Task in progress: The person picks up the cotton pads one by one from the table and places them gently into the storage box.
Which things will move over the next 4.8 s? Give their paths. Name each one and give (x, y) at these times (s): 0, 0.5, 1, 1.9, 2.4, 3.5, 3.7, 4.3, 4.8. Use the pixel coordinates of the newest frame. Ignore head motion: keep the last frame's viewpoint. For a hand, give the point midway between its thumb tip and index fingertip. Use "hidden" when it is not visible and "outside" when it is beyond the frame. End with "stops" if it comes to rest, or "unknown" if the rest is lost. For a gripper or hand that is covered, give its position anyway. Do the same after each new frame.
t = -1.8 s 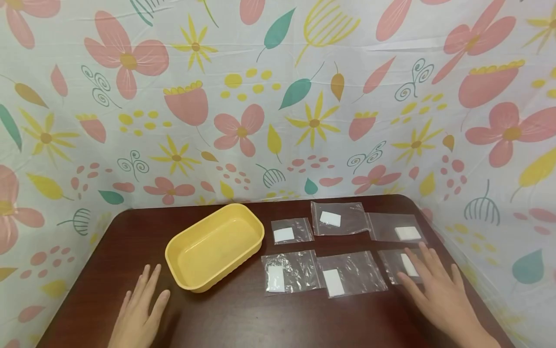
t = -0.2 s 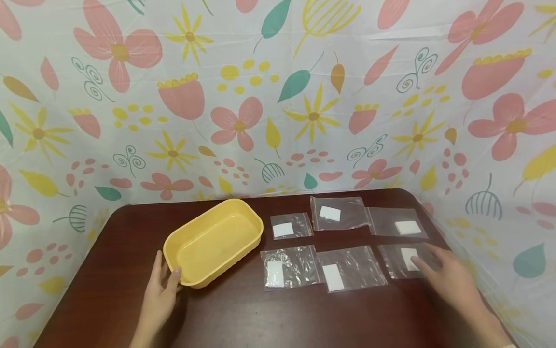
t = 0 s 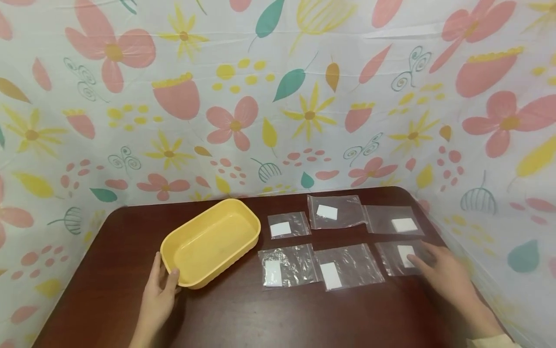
small clear bag with cotton pad: (398, 258) (402, 256) (404, 256) (404, 254) (397, 246) (383, 228) (381, 228) (358, 226) (317, 221)
right hand: (423, 249) (424, 257) (426, 261) (427, 256) (419, 247) (407, 229) (404, 228) (379, 224) (337, 219)

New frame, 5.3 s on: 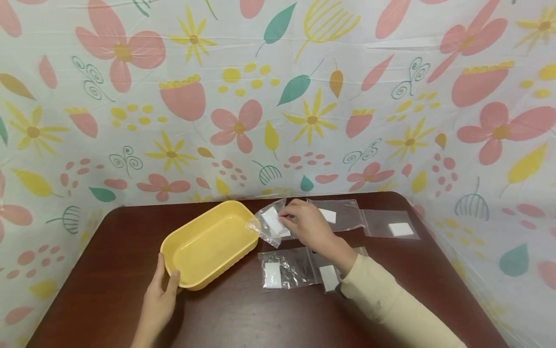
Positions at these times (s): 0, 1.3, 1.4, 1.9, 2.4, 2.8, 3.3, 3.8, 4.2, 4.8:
small clear bag with cotton pad: (268, 223) (220, 231) (219, 233) (220, 243) (221, 248) stops
right hand: (287, 219) (239, 225) (238, 226) (238, 237) (237, 235) (239, 234) (277, 241) (338, 259) (374, 265) (377, 262)

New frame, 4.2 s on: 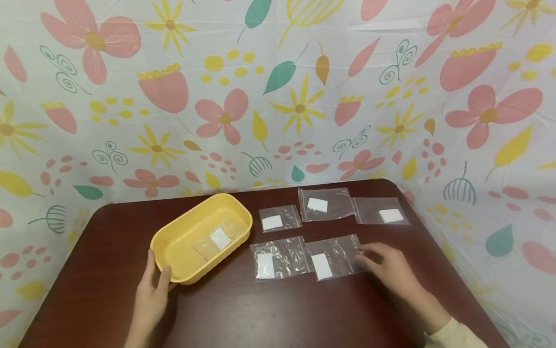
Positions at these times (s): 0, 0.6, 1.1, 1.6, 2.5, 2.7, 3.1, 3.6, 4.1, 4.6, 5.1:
right hand: (365, 253) (368, 250) (367, 251) (366, 253) (364, 249) (364, 251) (364, 252) (361, 249) (362, 250) (362, 250) (359, 242)

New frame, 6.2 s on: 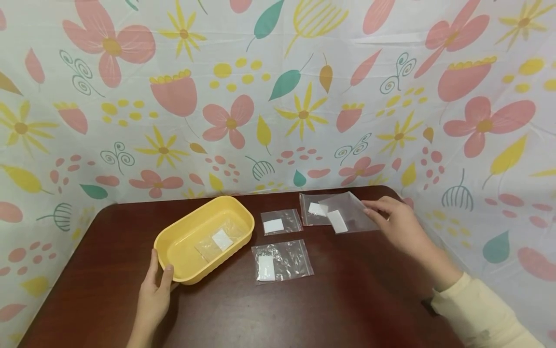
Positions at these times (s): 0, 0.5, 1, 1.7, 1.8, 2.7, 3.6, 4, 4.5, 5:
clear zip bag with cotton pad: (347, 213) (351, 212) (343, 212) (318, 214) (314, 214) (280, 221) (259, 231) (254, 232) (250, 233) (241, 230)
right hand: (371, 208) (374, 205) (365, 205) (339, 205) (335, 206) (300, 211) (275, 218) (271, 219) (267, 218) (257, 212)

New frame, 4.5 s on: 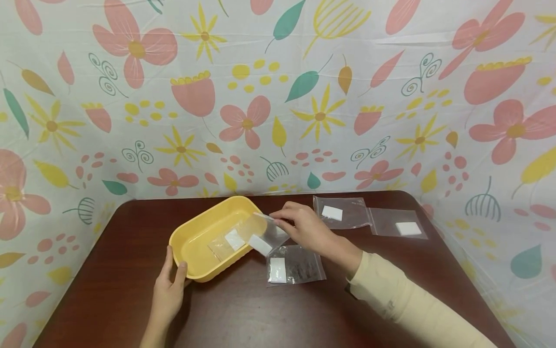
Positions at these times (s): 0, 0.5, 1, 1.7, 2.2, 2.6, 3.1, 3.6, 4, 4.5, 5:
clear zip bag with cotton pad: (262, 234) (254, 230) (243, 226) (237, 214) (236, 215) (226, 226) (220, 233) (228, 232) (235, 233) stops
right hand: (280, 220) (270, 214) (260, 207) (248, 201) (246, 202) (234, 211) (230, 220) (241, 219) (253, 212) (258, 212) (266, 222)

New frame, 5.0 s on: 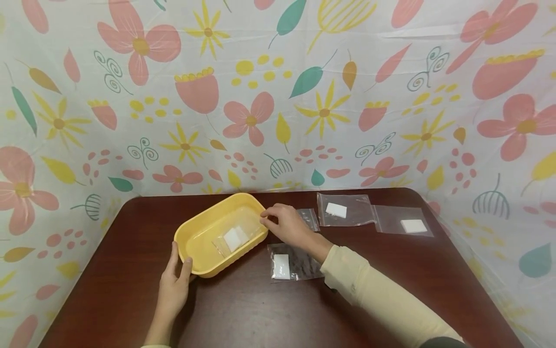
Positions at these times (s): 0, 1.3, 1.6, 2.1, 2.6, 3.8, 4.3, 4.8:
right hand: (269, 219) (314, 254) stops

